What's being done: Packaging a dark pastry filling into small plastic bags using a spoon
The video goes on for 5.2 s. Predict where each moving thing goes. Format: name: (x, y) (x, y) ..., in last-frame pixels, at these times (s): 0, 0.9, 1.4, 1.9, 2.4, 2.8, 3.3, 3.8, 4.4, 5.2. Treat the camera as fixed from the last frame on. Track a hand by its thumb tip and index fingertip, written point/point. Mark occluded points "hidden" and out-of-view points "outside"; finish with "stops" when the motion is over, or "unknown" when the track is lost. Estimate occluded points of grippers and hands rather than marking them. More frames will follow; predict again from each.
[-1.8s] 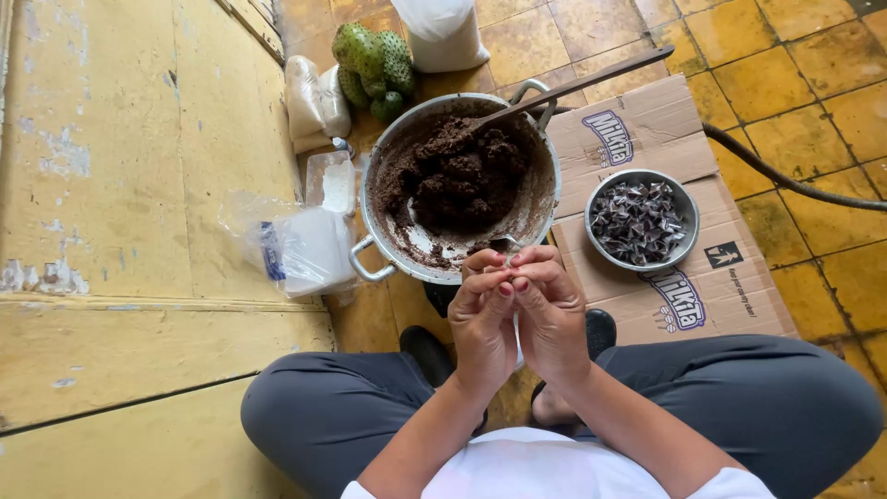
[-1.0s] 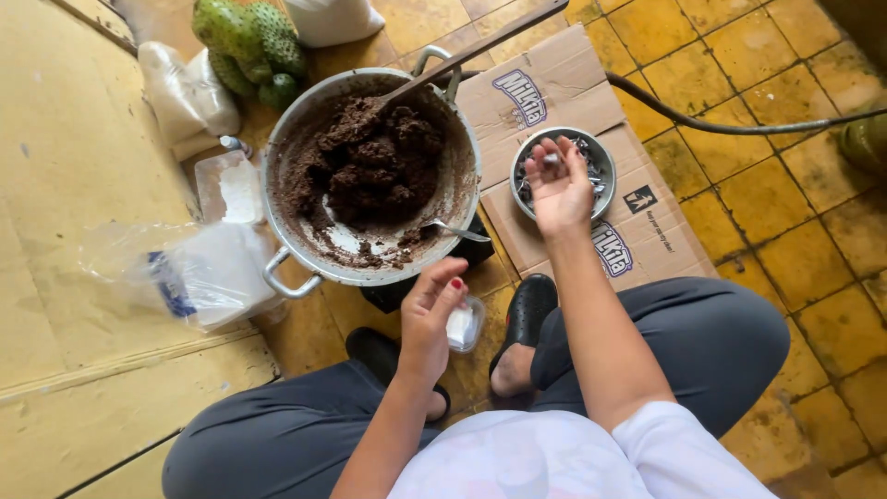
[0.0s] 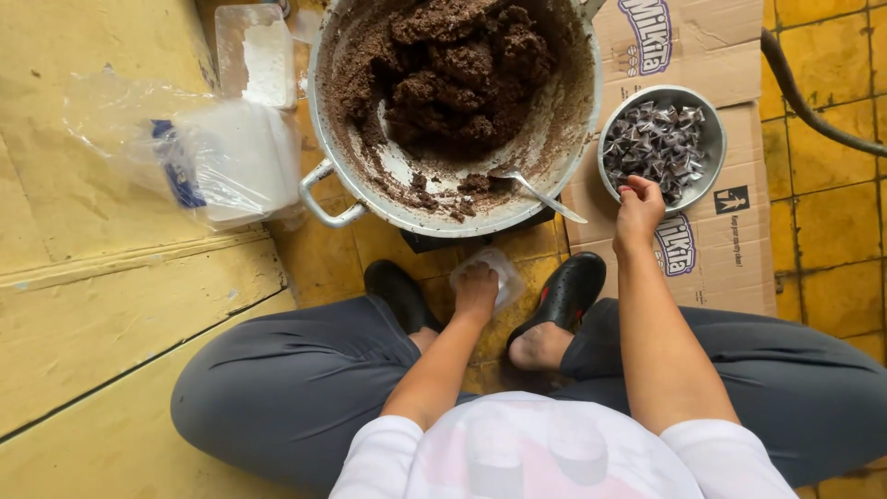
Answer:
small metal spoon: (538, 194) (538, 194) (538, 194) (488, 163) (416, 158) (418, 147) (426, 144) (416, 151) (434, 168) (440, 192)
small clear plastic filling packet: hidden (492, 268) (477, 261) (257, 224) (256, 233) (248, 231) (247, 225) (255, 219) stops
left hand: (490, 281)/(489, 278) (491, 271)/(494, 269) (471, 273)/(473, 276) (263, 236)/(248, 233) (257, 241)/(251, 235) (249, 245)/(225, 213) (234, 242)/(240, 230) (242, 238)/(250, 219) (250, 235)/(260, 219) (251, 236)/(263, 221)
right hand: (624, 190)/(630, 177) (503, 273)/(500, 250) (534, 243)/(537, 237) (520, 187)/(515, 178) (459, 185)/(447, 169) (453, 184)/(439, 155) (465, 167)/(452, 147) (455, 171)/(441, 155) (476, 182)/(456, 171) (475, 212)/(461, 196)

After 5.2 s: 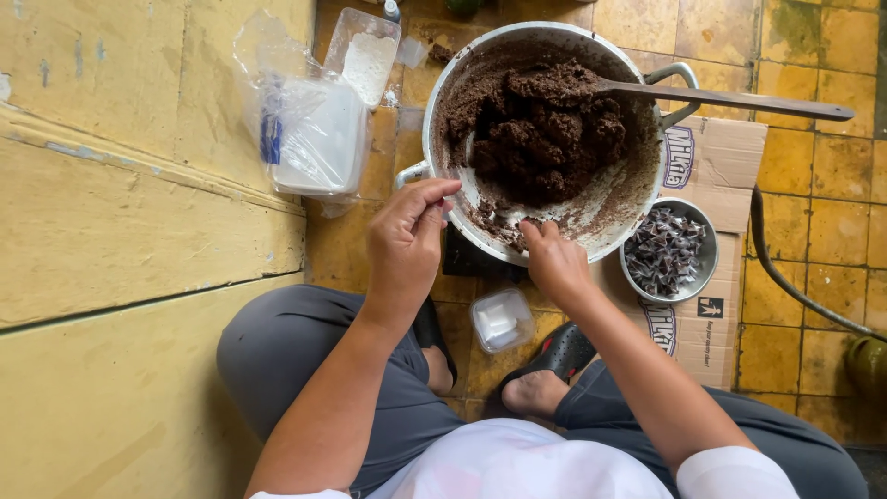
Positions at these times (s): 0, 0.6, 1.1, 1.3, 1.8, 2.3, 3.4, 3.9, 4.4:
small metal spoon: (517, 222) (516, 216) (527, 216) (523, 212) (571, 206) (564, 223) (553, 233) (564, 233) (567, 232)
small clear plastic filling packet: (457, 182) (459, 182) (461, 180) (462, 184) (486, 193) (524, 219) (525, 215) stops
left hand: (438, 195)/(460, 185) (437, 197)/(459, 187) (441, 198)/(461, 188) (440, 200)/(462, 189) (481, 213)/(491, 186) (525, 237)/(520, 193) (523, 238)/(509, 193) stops
right hand: (535, 249)/(524, 232) (541, 239)/(530, 228) (555, 234)/(539, 227) (547, 228)/(534, 224) (586, 245)/(576, 233) (577, 261)/(571, 234) (569, 268)/(569, 246) (590, 266)/(587, 241) (595, 265)/(595, 243)

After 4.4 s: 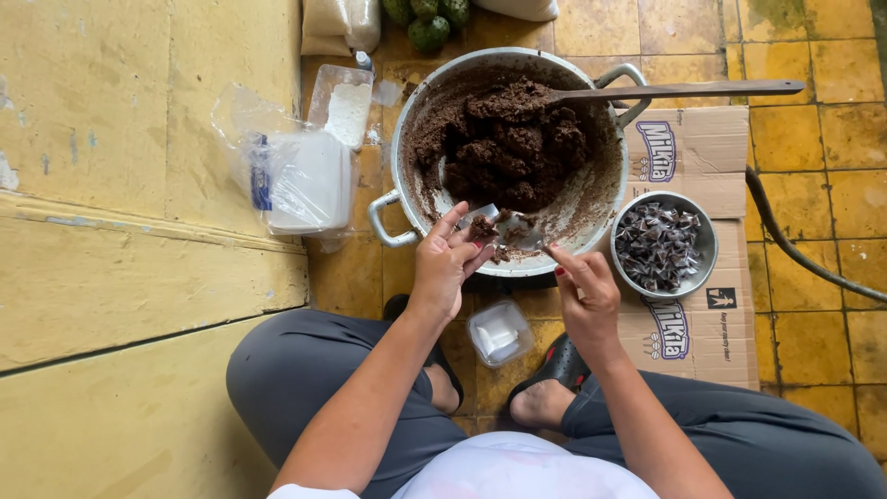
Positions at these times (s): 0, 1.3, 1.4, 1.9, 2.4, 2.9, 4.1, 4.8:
small metal spoon: (527, 240) (592, 240) stops
small clear plastic filling packet: (480, 225) (521, 284) (523, 287) (527, 292) (542, 285) (553, 289) (584, 370) (571, 342)
left hand: (477, 249)/(465, 205) (508, 271)/(513, 250) (508, 274)/(522, 265) (512, 278)/(521, 279) (535, 301)/(541, 265) (559, 298)/(562, 277) (575, 359)/(570, 336) (564, 342)/(571, 321)
right hand: (558, 269)/(551, 247) (542, 292)/(538, 274) (541, 296)/(538, 278) (554, 303)/(537, 275) (563, 301)/(550, 273) (578, 318)/(589, 299) (589, 322)/(579, 308) (586, 343)/(559, 295)

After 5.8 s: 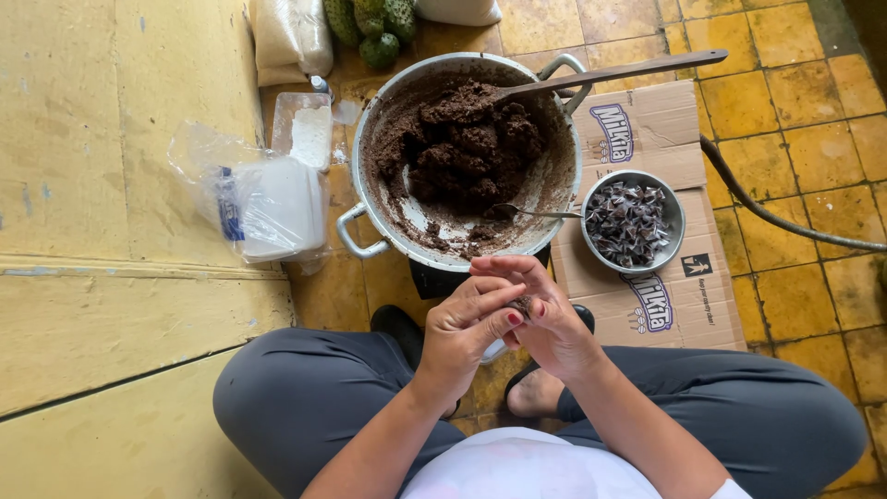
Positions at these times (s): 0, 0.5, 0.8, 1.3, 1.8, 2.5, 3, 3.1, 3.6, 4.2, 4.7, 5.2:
small clear plastic filling packet: (520, 308) (516, 303) (505, 289) (510, 306) (510, 312) (503, 290) (500, 292) (500, 293) (507, 307) (561, 312) (560, 299) (583, 310)
left hand: (519, 312)/(518, 283) (517, 313)/(514, 282) (490, 286)/(498, 265) (501, 291)/(508, 286) (503, 288)/(508, 291) (488, 279)/(491, 268) (486, 287)/(488, 276) (487, 290)/(489, 278) (496, 313)/(497, 294) (551, 315)/(553, 299) (553, 289)/(539, 268) (571, 316)/(570, 291)
right hand: (541, 302)/(497, 262) (521, 300)/(485, 250) (505, 296)/(513, 273) (521, 291)/(518, 291) (515, 291)/(521, 298) (513, 302)/(508, 274) (512, 305)/(509, 278) (514, 305)/(509, 279) (521, 311)/(512, 288) (569, 317)/(565, 303) (580, 281)/(558, 274) (598, 312)/(590, 303)

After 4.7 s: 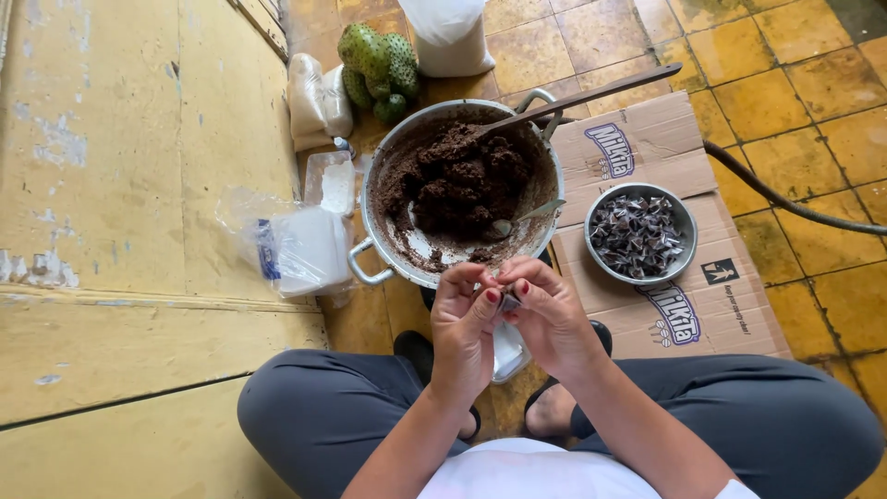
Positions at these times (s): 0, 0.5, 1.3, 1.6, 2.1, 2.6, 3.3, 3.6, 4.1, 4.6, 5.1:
small clear plastic filling packet: (504, 298) (513, 303) (510, 307) (506, 307) (521, 274) (650, 228) hidden hidden hidden hidden hidden
small clear plastic filling packet: hidden hidden hidden hidden hidden hidden hidden hidden (507, 325) (508, 328) (491, 312)
left hand: (493, 289)/(484, 272) (504, 309)/(504, 288) (500, 313)/(499, 297) (497, 304)/(495, 286) (516, 281)/(514, 260) (507, 332)/(515, 319) (475, 310)/(474, 311) (482, 314)/(478, 311) (489, 318)/(491, 314) (502, 325)/(505, 324) (485, 317)/(488, 316)
right hand: (519, 280)/(505, 277) (521, 302)/(519, 296) (519, 311)/(512, 305) (514, 308)/(509, 305) (538, 268)/(525, 265) (670, 215)/(658, 217) (504, 343)/(514, 315) (523, 335)/(524, 311) (521, 320)/(520, 317) (515, 334)/(515, 333) (518, 304)/(523, 300)

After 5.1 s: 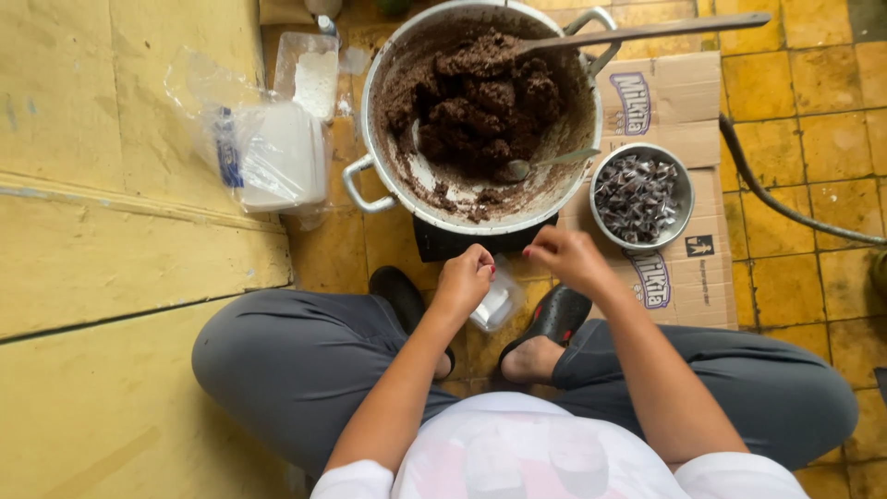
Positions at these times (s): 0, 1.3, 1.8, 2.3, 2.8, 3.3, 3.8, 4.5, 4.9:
small metal spoon: (549, 162) (441, 156) (454, 149) (453, 163) (455, 149) (446, 153) (469, 173) (449, 165) (459, 180)
small clear plastic filling packet: (496, 263) (325, 138) (344, 138) (349, 144) (350, 138) (352, 131) (374, 137) (421, 157) (434, 162)
left hand: (490, 268)/(492, 267) (315, 161)/(321, 141) (326, 164)/(335, 145) (331, 165)/(340, 144) (329, 166)/(339, 145) (334, 164)/(343, 145) (358, 171)/(367, 146) (411, 187)/(405, 150) (426, 193)/(417, 152)
right hand: (526, 259)/(530, 255) (475, 178)/(458, 164) (488, 176)/(468, 158) (487, 195)/(464, 177) (482, 187)/(468, 160) (474, 177)/(460, 164) (504, 191)/(487, 180) (489, 201)/(471, 171) (491, 215)/(478, 185)

